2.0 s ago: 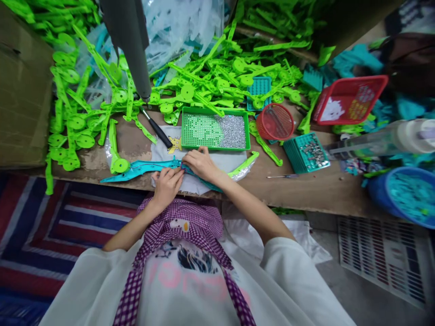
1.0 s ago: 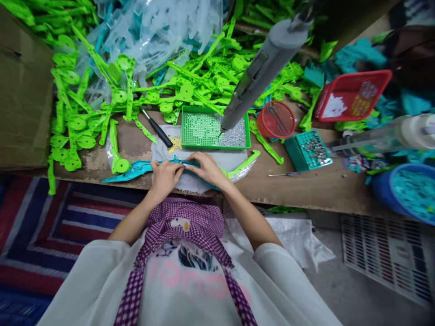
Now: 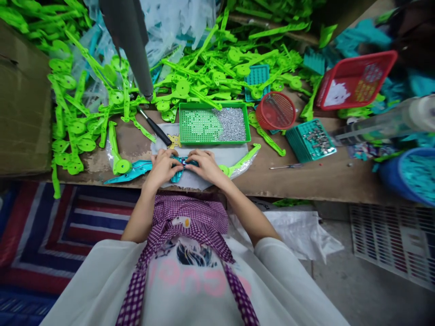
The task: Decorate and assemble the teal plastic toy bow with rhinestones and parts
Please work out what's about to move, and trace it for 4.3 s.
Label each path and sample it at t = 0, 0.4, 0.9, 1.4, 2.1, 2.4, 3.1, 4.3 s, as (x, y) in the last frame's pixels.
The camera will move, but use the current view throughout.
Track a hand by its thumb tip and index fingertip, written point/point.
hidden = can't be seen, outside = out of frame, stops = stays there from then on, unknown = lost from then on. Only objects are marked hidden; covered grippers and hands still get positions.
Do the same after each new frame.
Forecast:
left hand: (182, 167)/(182, 168) (181, 168)/(185, 165) (183, 164)/(184, 167) (181, 165)/(186, 167) (193, 164)/(188, 170) (191, 163)/(190, 169) (193, 162)/(191, 167) (184, 178)/(192, 164)
right hand: (186, 163)/(185, 164) (188, 163)/(186, 165) (188, 162)/(188, 161) (204, 152)/(202, 152) (199, 162)/(199, 164) (200, 160)/(201, 164) (200, 163)/(198, 162) (194, 165)/(192, 161)

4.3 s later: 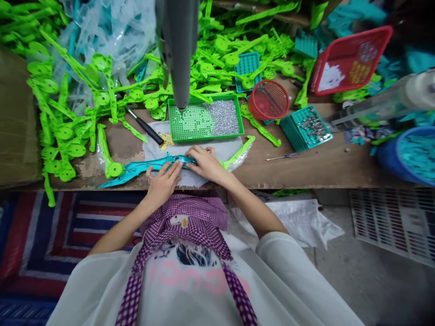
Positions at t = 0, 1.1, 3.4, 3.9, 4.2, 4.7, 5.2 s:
teal plastic bow cover shell: hidden hidden outside outside outside (362, 37) (203, 118)
right hand: (188, 163)/(186, 160) (195, 166)/(191, 159) outside outside unknown

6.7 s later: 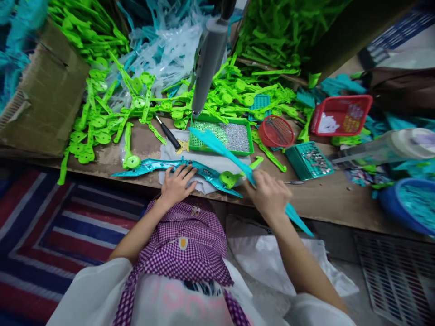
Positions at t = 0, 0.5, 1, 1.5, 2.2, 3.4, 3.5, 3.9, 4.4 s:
teal plastic bow cover shell: (249, 174) (199, 152) (198, 149) (231, 186) (251, 191) (267, 179) (269, 175) (259, 173) (210, 203)
right hand: (247, 177)/(250, 175) (198, 161)/(195, 150) (210, 149)/(202, 139) (240, 201)/(240, 182) (248, 184)/(244, 187) (252, 173)/(253, 163) (254, 162)/(252, 155) (252, 173)/(249, 167) (220, 213)/(215, 193)

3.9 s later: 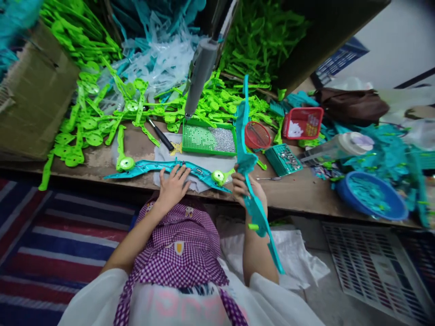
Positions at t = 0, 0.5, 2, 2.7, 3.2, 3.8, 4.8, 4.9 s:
teal plastic bow cover shell: (245, 168) (205, 198) (177, 164) stops
left hand: (189, 180)/(191, 169) (191, 182)/(191, 172) (202, 184)/(191, 171) stops
right hand: (240, 168)/(237, 163) (215, 205)/(208, 190) (176, 164)/(176, 156) (178, 163)/(175, 156) (175, 161)/(175, 156) (215, 180)/(208, 162) (217, 186)/(208, 174) (215, 186)/(207, 172)

